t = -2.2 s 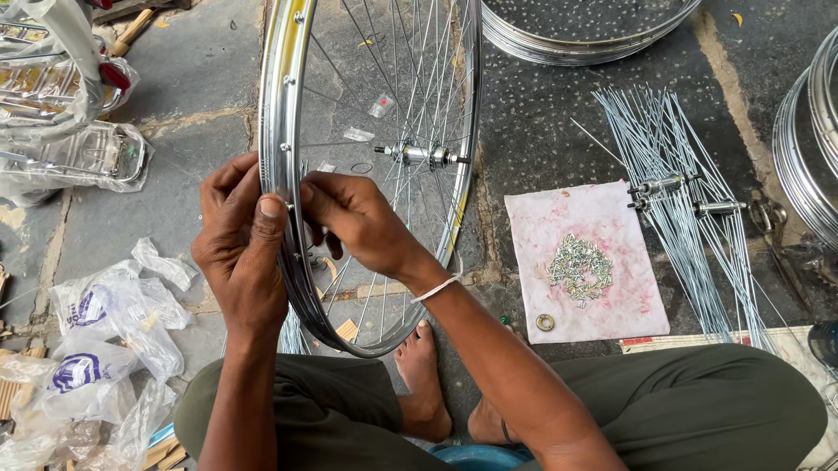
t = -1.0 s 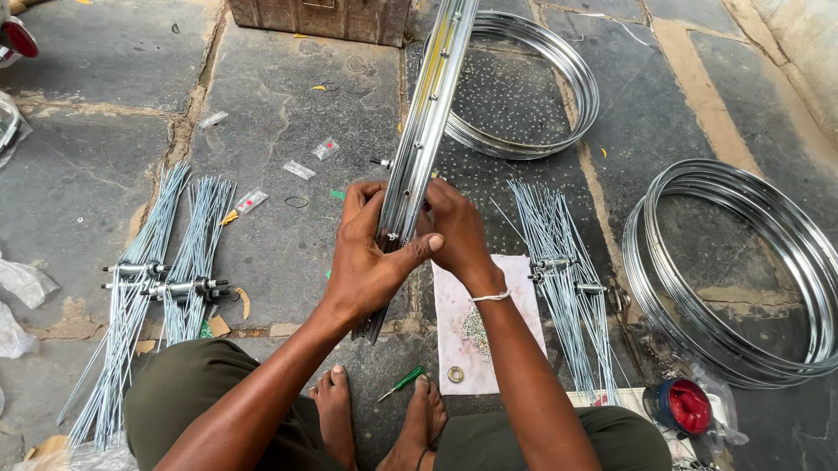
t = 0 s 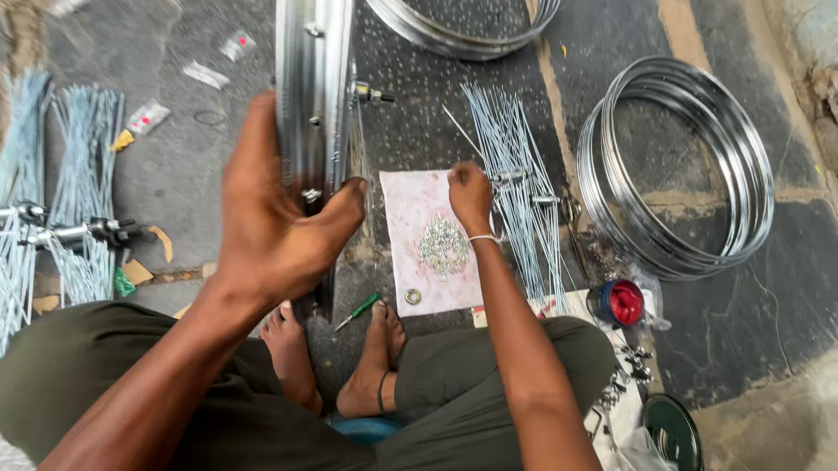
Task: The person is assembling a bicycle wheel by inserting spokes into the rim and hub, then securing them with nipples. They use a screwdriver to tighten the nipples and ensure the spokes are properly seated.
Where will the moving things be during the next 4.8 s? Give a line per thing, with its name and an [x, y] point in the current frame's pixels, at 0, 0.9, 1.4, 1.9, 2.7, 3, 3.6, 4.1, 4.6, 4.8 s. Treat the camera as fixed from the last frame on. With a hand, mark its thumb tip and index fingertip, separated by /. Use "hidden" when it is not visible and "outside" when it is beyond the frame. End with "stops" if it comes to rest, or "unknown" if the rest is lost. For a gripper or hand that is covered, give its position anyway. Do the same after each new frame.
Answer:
chrome spoked bicycle wheel: [318, 111] [303, 95] [263, 106] [245, 116] [274, 99] [293, 94] [294, 108] [283, 113] [267, 121] [264, 127]
green-handled screwdriver: [359, 310] hidden hidden hidden hidden hidden hidden [508, 120] [458, 121] [448, 129]
left hand: [351, 182]/[318, 112] [364, 207]/[346, 160] [356, 219]/[343, 153] [354, 220]/[339, 162] [354, 202]/[310, 134] [370, 183]/[330, 114] [377, 182]/[339, 125] [366, 202]/[335, 153] [375, 205]/[346, 162] [369, 208]/[343, 160]
right hand: [446, 174]/[450, 169] [459, 140]/[450, 139] [329, 161]/[324, 143] [320, 166]/[316, 148] [427, 214]/[437, 212] [376, 282]/[383, 269] [380, 278]/[385, 258] [484, 139]/[486, 125] [324, 146]/[298, 58] [322, 166]/[303, 118]

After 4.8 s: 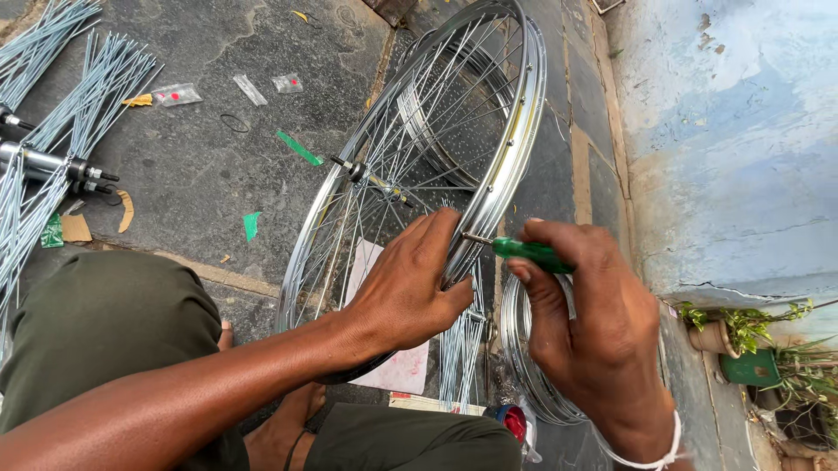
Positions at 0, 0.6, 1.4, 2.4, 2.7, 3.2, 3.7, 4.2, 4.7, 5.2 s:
chrome spoked bicycle wheel: [409, 186] [420, 173] [414, 173] [394, 166] [391, 165] [422, 176] [405, 185] [409, 180] [421, 169] [459, 142]
green-handled screwdriver: [521, 250] [504, 251] [511, 268] [494, 257] [483, 254] [511, 283] [493, 270] [532, 245] [320, 297] hidden
left hand: [463, 284]/[458, 240] [497, 283]/[497, 239] [494, 284]/[491, 239] [492, 278]/[486, 235] [490, 276]/[484, 234] [495, 288]/[492, 244] [496, 284]/[490, 247] [474, 276]/[476, 229] [430, 191]/[442, 122] [463, 231]/[459, 178]
right hand: [518, 258]/[541, 229] [544, 285]/[574, 284] [499, 271]/[503, 288] [519, 295]/[528, 277] [515, 281]/[535, 252] [505, 292]/[524, 278] [496, 277]/[510, 295] [555, 274]/[567, 270] [328, 298]/[336, 297] [373, 312]/[378, 315]

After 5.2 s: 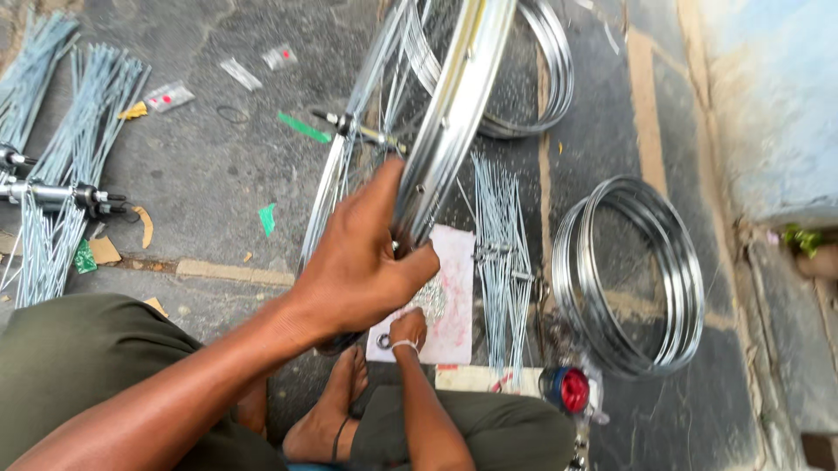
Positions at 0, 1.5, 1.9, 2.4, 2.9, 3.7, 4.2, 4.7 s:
chrome spoked bicycle wheel: [406, 137] [407, 137] [478, 159] [491, 165] [497, 169] [501, 161] [474, 139] [404, 119]
left hand: [428, 247]/[417, 181] [385, 174]/[383, 119] [432, 172]/[423, 120] [446, 184]/[430, 137] [449, 186]/[427, 133] [442, 171]/[403, 160] [530, 232]/[500, 170] [484, 246]/[452, 195]
right hand: [404, 310]/[410, 312] [398, 185]/[378, 146] [400, 191]/[401, 140] [425, 166]/[394, 154] [428, 181]/[397, 151] [466, 190]/[482, 164] [445, 215]/[441, 196] [384, 175]/[383, 182]

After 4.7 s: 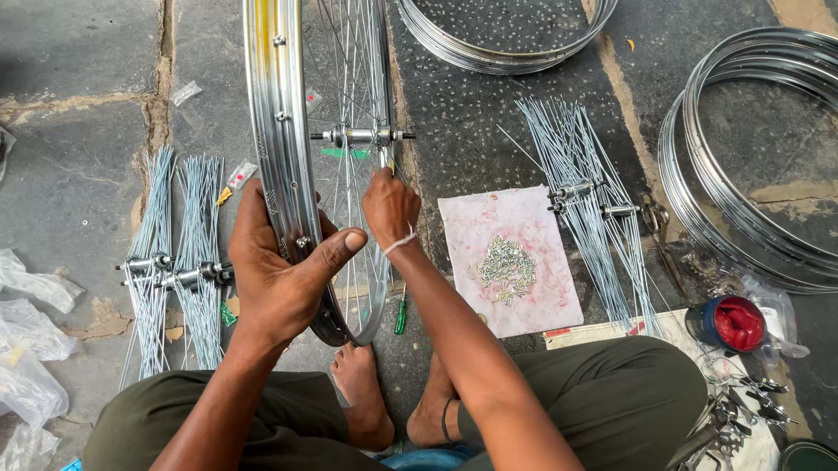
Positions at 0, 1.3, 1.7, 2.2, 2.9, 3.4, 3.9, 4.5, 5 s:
chrome spoked bicycle wheel: [321, 137] [294, 175] [264, 167] [250, 169] [243, 184] [247, 183] stops
green-handled screwdriver: [402, 311] hidden [486, 132] [348, 239] [346, 226] [335, 227] [317, 232] [340, 213] [366, 224]
left hand: [355, 233]/[307, 202] [342, 234]/[298, 200] [346, 236]/[321, 221] [368, 233]/[342, 240] [366, 234]/[340, 241] [371, 234]/[342, 242] [366, 234]/[341, 242] [370, 229]/[339, 237] [375, 239]/[338, 242]
right hand: [374, 181]/[379, 188] [398, 315]/[407, 308] [473, 165]/[470, 165] [346, 260]/[346, 221] [363, 254]/[373, 223] [358, 255]/[363, 226] [333, 259]/[339, 233] [358, 248]/[380, 228] [373, 256]/[400, 252]

